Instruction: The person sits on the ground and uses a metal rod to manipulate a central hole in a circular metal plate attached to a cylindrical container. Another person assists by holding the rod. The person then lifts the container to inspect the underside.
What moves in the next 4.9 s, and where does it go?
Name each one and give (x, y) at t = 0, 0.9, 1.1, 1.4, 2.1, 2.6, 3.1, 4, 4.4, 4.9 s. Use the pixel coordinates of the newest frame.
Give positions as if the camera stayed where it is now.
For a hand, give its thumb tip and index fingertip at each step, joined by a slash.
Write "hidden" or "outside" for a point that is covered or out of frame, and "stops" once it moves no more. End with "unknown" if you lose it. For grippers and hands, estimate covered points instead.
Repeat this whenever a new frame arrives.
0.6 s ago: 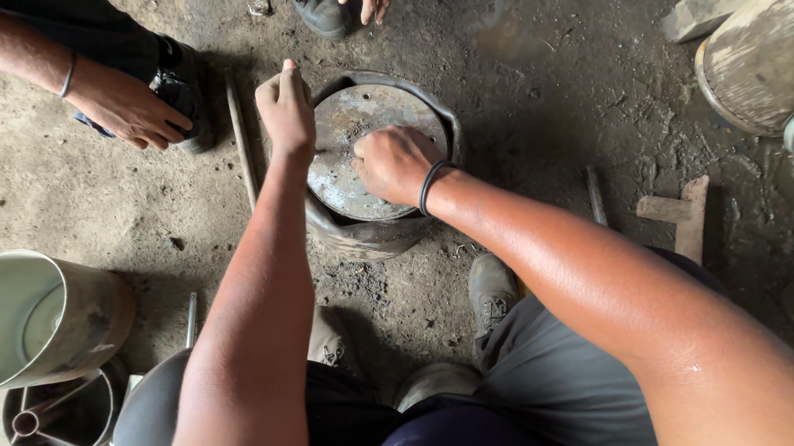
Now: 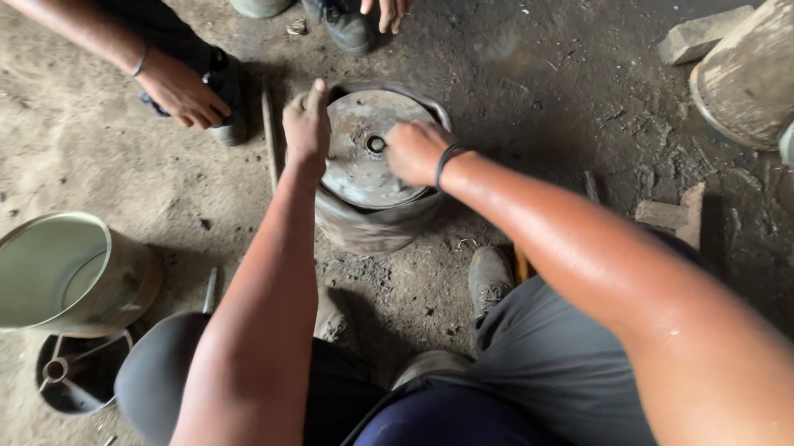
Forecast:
cylindrical metal container with circular plate: (378, 165) (383, 211) (384, 193) (383, 186) (430, 162) (482, 157) (471, 162) (426, 180) (366, 133) (364, 94)
left hand: (320, 83)/(326, 108) (276, 148)/(290, 166) (307, 135)/(312, 151) (273, 119)/(283, 138) (328, 191)/(327, 204) (365, 172)/(365, 184) (399, 119)/(404, 133) (348, 147)/(356, 158) (284, 112)/(291, 119) (286, 120)/(296, 117)
right hand: (395, 149)/(400, 158) (341, 202)/(350, 197) (319, 205)/(310, 194) (315, 190)/(316, 185) (548, 34)/(530, 59) (624, 172)/(605, 166) (618, 193)/(603, 189) (574, 180)/(572, 184) (516, 107)/(512, 115) (497, 99)/(484, 106)

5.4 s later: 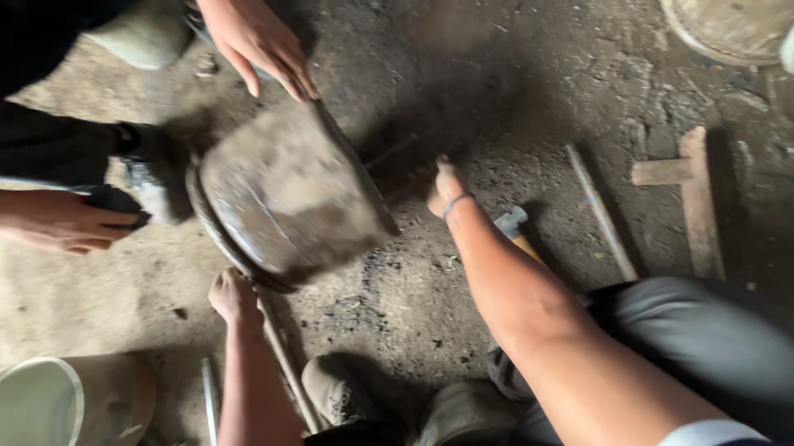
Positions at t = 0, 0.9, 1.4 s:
cylindrical metal container with circular plate: (292, 196) (288, 213) (254, 163)
left hand: (218, 259)/(234, 259) (191, 246)/(220, 256) (171, 146)/(172, 141)
right hand: (441, 153)/(424, 161) (378, 121)/(375, 129) (408, 165)/(403, 175)

